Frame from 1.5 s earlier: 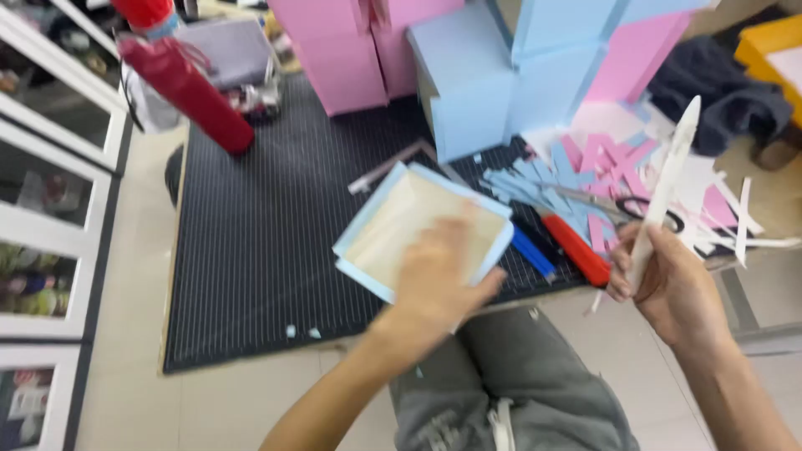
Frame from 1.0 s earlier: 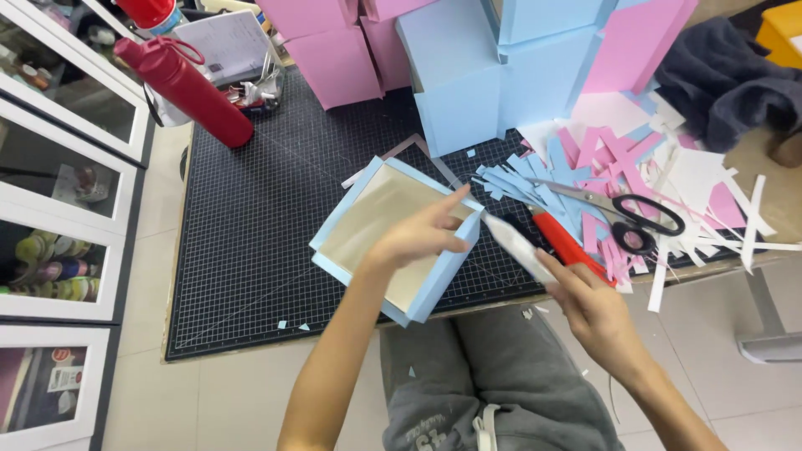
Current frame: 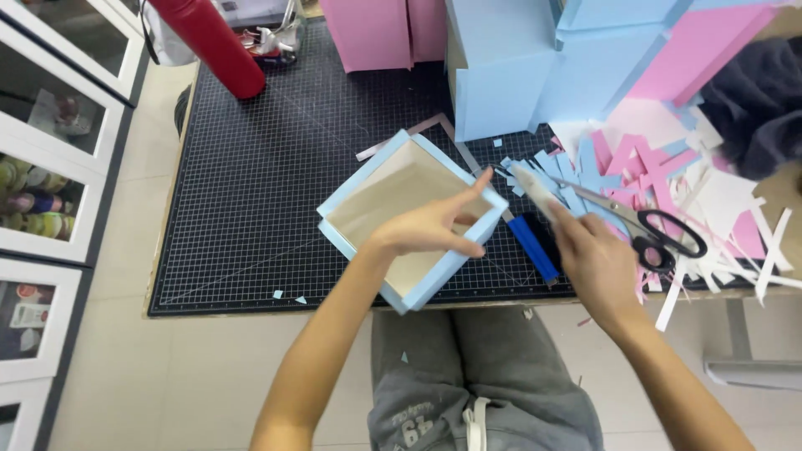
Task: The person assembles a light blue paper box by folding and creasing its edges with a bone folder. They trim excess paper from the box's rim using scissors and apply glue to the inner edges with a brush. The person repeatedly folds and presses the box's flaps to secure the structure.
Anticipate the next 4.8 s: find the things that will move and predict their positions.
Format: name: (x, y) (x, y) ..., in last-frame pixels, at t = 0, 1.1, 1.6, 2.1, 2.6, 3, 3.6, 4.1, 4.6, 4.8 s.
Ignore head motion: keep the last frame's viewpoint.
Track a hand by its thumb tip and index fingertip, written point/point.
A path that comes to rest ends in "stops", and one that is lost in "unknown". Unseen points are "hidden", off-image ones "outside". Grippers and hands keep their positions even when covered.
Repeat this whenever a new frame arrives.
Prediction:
light blue paper box: (411, 219) (395, 211) (393, 213) (395, 213) (395, 213) (412, 210) stops
white bone folder: (541, 197) (410, 242) (410, 242) (410, 242) (472, 216) (499, 192) (359, 244) (331, 249) (415, 203) (515, 141)
left hand: (486, 256)/(491, 168) (463, 245)/(450, 264) (409, 275)/(410, 281) (395, 284)/(398, 280) (365, 286)/(364, 294) (413, 303)/(419, 306) (441, 294)/(414, 255) (435, 293)/(412, 254) (422, 291)/(425, 264) (395, 249)/(319, 237)
right hand: (558, 225)/(552, 207) (456, 249)/(455, 248) (464, 246)/(456, 249) (408, 270)/(409, 272) (510, 216)/(506, 194) (539, 205)/(544, 194) (445, 287)/(448, 245) (435, 306)/(423, 261) (497, 262)/(458, 224) (556, 189)/(548, 148)

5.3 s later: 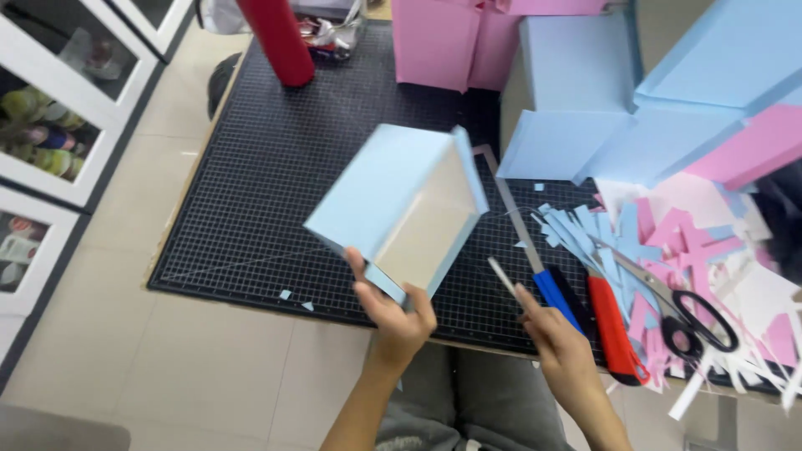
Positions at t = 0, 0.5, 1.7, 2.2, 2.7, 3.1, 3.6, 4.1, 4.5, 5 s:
light blue paper box: (401, 213) (427, 208) (427, 214) (427, 214) (426, 214) (427, 209) (436, 202) stops
white bone folder: (510, 286) (450, 283) (445, 291) (474, 255) (494, 233) (487, 245) (446, 303) (495, 264) (485, 269) (511, 250)
left hand: (405, 279)/(359, 288) (424, 283)/(371, 231) (429, 292)/(369, 230) (431, 292)/(373, 231) (431, 292)/(372, 232) (432, 287)/(368, 229) (416, 269)/(370, 216) (415, 270)/(369, 219) (421, 273)/(366, 219) (421, 274)/(367, 221)
right hand: (530, 325)/(519, 289) (493, 326)/(465, 293) (465, 318)/(442, 292) (488, 283)/(477, 264) (496, 257)/(488, 239) (499, 278)/(484, 256) (445, 336)/(434, 322) (456, 303)/(448, 294) (439, 321)/(430, 308) (490, 282)/(489, 280)

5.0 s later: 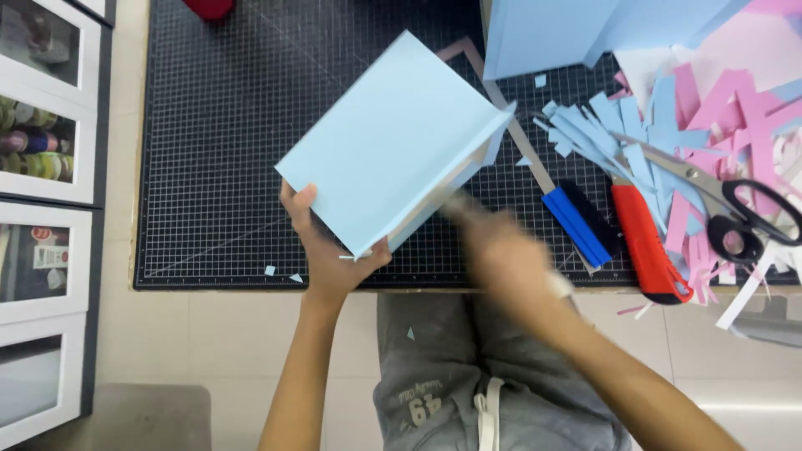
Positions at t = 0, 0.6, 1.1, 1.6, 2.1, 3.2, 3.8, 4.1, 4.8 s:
light blue paper box: (393, 147) (391, 145) (383, 159) (314, 164) (325, 245) (370, 191) (370, 198) (375, 193) (389, 191)
white bone folder: (470, 213) (414, 267) (428, 249) (561, 279) (574, 267) (537, 238) (397, 325) (569, 153) (521, 177)
left hand: (395, 237)/(310, 189) (386, 229)/(310, 182) (362, 231)/(278, 191) (238, 228)/(211, 232) (236, 268)/(212, 232) (457, 209)/(501, 119) (464, 180)/(501, 134) (467, 235)/(504, 126) (472, 246)/(503, 149)
right hand: (483, 226)/(482, 222) (426, 296)/(422, 268) (446, 264)/(438, 254) (590, 305)/(569, 277) (597, 294)/(582, 267) (553, 271)/(550, 240) (438, 349)/(420, 340) (576, 186)/(584, 153) (496, 221)/(497, 230)

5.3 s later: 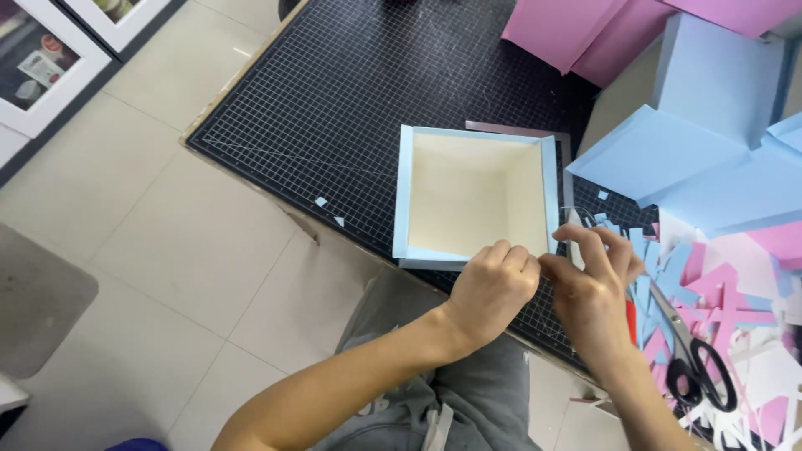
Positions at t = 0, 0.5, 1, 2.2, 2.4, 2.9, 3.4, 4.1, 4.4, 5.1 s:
light blue paper box: (476, 198) (472, 203) (476, 204) (488, 213) (489, 213) (498, 223) (489, 159) (501, 163) stops
white bone folder: (576, 244) (576, 244) (576, 244) (510, 252) (463, 266) (541, 228) (564, 264) (523, 237) (520, 241) (520, 244)
left hand: (532, 258)/(519, 276) (444, 262)/(446, 266) (415, 255)/(415, 260) (483, 314)/(479, 260) (463, 299)/(476, 263) (470, 199)/(476, 147) (503, 152)/(571, 86) (570, 193)/(585, 111) stops
right hand: (548, 263)/(543, 268) (508, 273)/(493, 271) (498, 280)/(481, 268) (511, 332)/(514, 277) (462, 335)/(482, 286) (551, 280)/(546, 242) (565, 301)/(571, 267) (535, 281)/(528, 237) (528, 278)/(523, 237) (523, 263)/(518, 236)

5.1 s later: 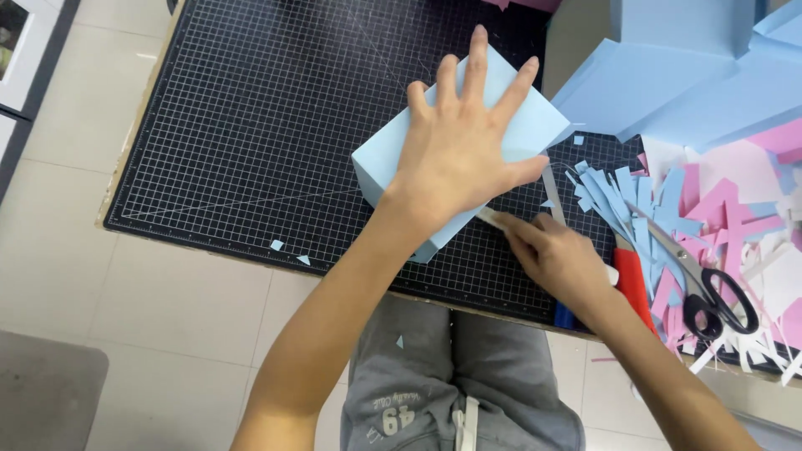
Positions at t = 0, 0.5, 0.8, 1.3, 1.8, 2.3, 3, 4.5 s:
white bone folder: (501, 222) (502, 215) (499, 223) (500, 228) (518, 211) (534, 196) (539, 198) (526, 198)
right hand: (510, 240)/(497, 211) (516, 231)/(498, 208) (515, 242)/(497, 216) (490, 252)/(484, 222) (506, 234)/(500, 208) (513, 214)/(511, 187) (524, 210)/(513, 188) (486, 246)/(470, 214)

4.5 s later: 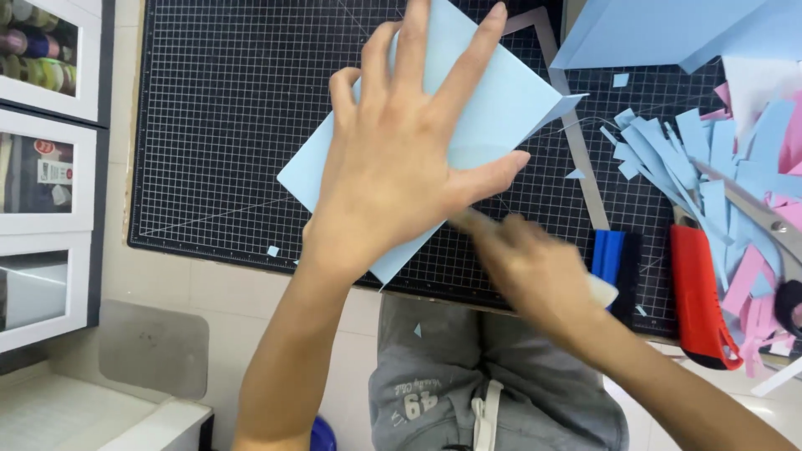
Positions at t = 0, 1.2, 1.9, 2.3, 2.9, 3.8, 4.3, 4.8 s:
light blue paper box: (420, 135) (423, 137) (410, 155) (459, 166) (488, 230) (482, 229) (486, 268) (506, 300)
white bone folder: (479, 227) (470, 237) (437, 339) outside outside stops
black-handled scissors: (779, 228) (779, 228) (779, 228) (779, 228) (788, 234) (650, 317) (625, 326) (635, 329)
left hand: (524, 158)/(499, 15) (523, 153)/(499, 10) (504, 167)/(500, 6) (382, 104)/(348, 2) (533, 338)/(566, 299) (561, 308)/(563, 306) (568, 335)/(569, 333) (584, 353)/(580, 357)
right hand: (487, 243)/(461, 209) (469, 267)/(448, 230) (451, 290)/(436, 273) (748, 244)/(777, 196) outside (645, 420)/(676, 351) (618, 411)/(665, 400) (622, 390)/(678, 407)

